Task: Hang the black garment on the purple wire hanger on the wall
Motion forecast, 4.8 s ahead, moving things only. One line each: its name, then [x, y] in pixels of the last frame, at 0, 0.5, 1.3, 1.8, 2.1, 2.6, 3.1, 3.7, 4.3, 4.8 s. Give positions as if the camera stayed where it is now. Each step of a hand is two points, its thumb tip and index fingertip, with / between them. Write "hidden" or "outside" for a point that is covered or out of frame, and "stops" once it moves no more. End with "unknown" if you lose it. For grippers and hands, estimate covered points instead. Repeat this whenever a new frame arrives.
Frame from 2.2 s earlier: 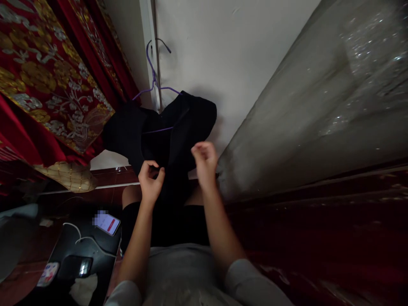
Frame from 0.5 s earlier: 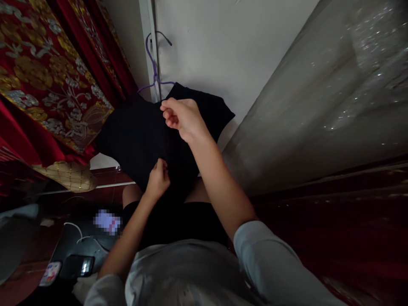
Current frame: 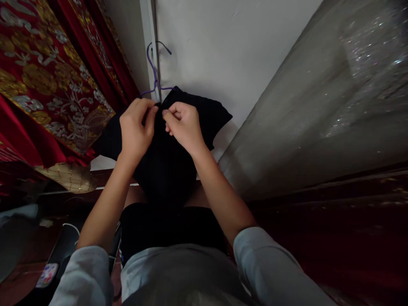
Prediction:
black zip-up garment: [163, 149] [165, 143] [168, 168] [166, 160] [167, 163] [174, 141] [171, 148] [148, 159] [141, 168] [160, 146]
purple wire hanger: [157, 85] [157, 85] [157, 85] [157, 85] [164, 81] [153, 83] [151, 84] [115, 95] [148, 107] [156, 68]
left hand: [161, 104]/[158, 107] [121, 160]/[131, 167] [158, 168]/[162, 162] [124, 153]/[121, 158] [139, 124]/[142, 117] [121, 107]/[126, 107] [126, 102]/[133, 103] [132, 102]/[134, 109] [120, 116]/[117, 93] [152, 156]/[161, 140]
right hand: [158, 111]/[165, 119] [174, 155]/[173, 158] [165, 139]/[160, 137] [182, 125]/[193, 129] [178, 129]/[183, 135] unknown

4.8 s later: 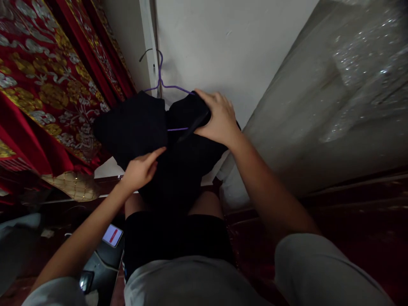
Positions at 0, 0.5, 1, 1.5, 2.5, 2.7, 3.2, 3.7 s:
black zip-up garment: [164, 155] [171, 154] [171, 153] [172, 151] [163, 150] [169, 161] [172, 190] [173, 174]
purple wire hanger: [160, 85] [167, 99] stops
left hand: [156, 165]/[165, 149] [177, 178]/[176, 178] [180, 186]/[179, 181] [182, 183]/[182, 183] unknown
right hand: [189, 127]/[194, 92] [199, 141]/[202, 111] [179, 181]/[183, 185] [172, 117]/[174, 126] [174, 159]/[175, 166] [186, 169]/[185, 175] [169, 181]/[163, 176] [178, 133]/[181, 138]

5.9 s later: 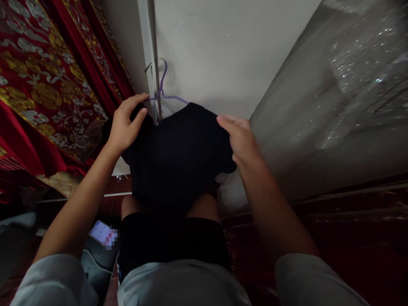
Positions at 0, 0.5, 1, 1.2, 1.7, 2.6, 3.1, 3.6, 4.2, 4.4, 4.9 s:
black zip-up garment: [173, 157] [146, 189] [142, 177] [157, 159] [168, 158] [160, 152] [160, 152] [160, 155] [163, 159] [163, 161] [171, 159]
purple wire hanger: [161, 95] [130, 130] [116, 130] [130, 99] [157, 98] [153, 103] stops
left hand: [148, 108]/[149, 101] [137, 140]/[146, 138] [116, 131]/[116, 132] [103, 132]/[107, 124] [159, 166]/[162, 163] [163, 184]/[149, 170] [164, 195]/[162, 189] [159, 187]/[161, 188] [163, 133]/[164, 131] [145, 123]/[147, 127] [128, 175]/[132, 177]
right hand: [217, 114]/[209, 121] [158, 191]/[151, 186] [187, 136]/[185, 142] [202, 104]/[198, 113] [224, 113]/[209, 116] [166, 190]/[167, 194] [164, 192]/[166, 198] [165, 137]/[164, 144] [164, 130]/[166, 140] [165, 147]/[168, 152] [173, 176]/[172, 181]

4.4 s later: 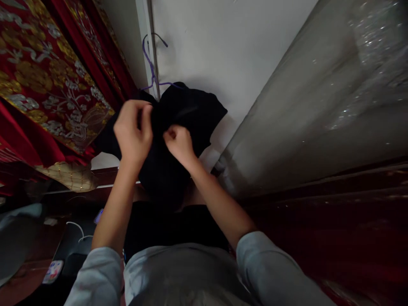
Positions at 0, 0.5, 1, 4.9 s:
black zip-up garment: [163, 149] [171, 147] [163, 178] [141, 207]
purple wire hanger: [154, 82] [154, 82] [154, 82] [159, 134]
left hand: [142, 107]/[145, 112] [128, 165]/[132, 167] [156, 164]/[157, 149] [184, 143]/[195, 141]
right hand: [165, 135]/[168, 140] [174, 165]/[172, 169] [158, 173]/[157, 171] [162, 145]/[164, 120]

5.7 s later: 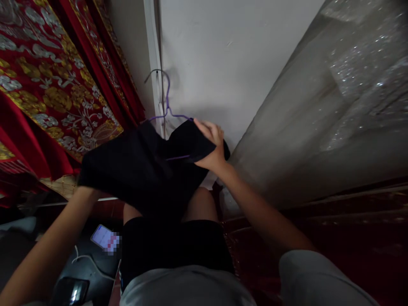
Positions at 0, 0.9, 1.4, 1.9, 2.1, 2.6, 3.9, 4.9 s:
black zip-up garment: [154, 168] [159, 155] [166, 157] [171, 156] [172, 156] [170, 156] [167, 155] [173, 178]
left hand: [124, 147]/[139, 151] [145, 184]/[142, 181] [160, 194]/[152, 187] [174, 193]/[173, 190] [173, 192]/[172, 190] [169, 194]/[170, 192] [123, 175]/[128, 179] [160, 184]/[158, 189]
right hand: [185, 154]/[193, 121] [169, 168]/[174, 169] [172, 189]/[178, 194] [175, 187]/[175, 191] [173, 189]/[174, 191] [169, 187]/[173, 193] [176, 169]/[180, 176] [175, 141]/[172, 137]

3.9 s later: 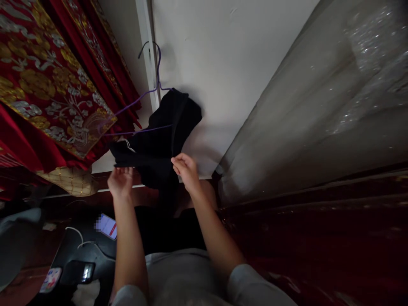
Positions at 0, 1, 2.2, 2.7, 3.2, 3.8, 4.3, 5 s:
black zip-up garment: [163, 143] [169, 167] [180, 149] [178, 145] [171, 146] [180, 132] [129, 196] [148, 130]
purple wire hanger: [158, 88] [158, 88] [159, 80] [155, 84] [161, 83] [152, 56] [117, 158] [136, 52]
left hand: [119, 166]/[124, 169] [157, 173]/[154, 178] [127, 114]/[137, 110] [127, 110]/[128, 103] [118, 120]/[119, 117] [129, 97]/[138, 95] [127, 164]/[131, 175] [145, 151]/[146, 142]
right hand: [172, 158]/[176, 164] [171, 128]/[168, 124] [226, 106]/[235, 90] unknown

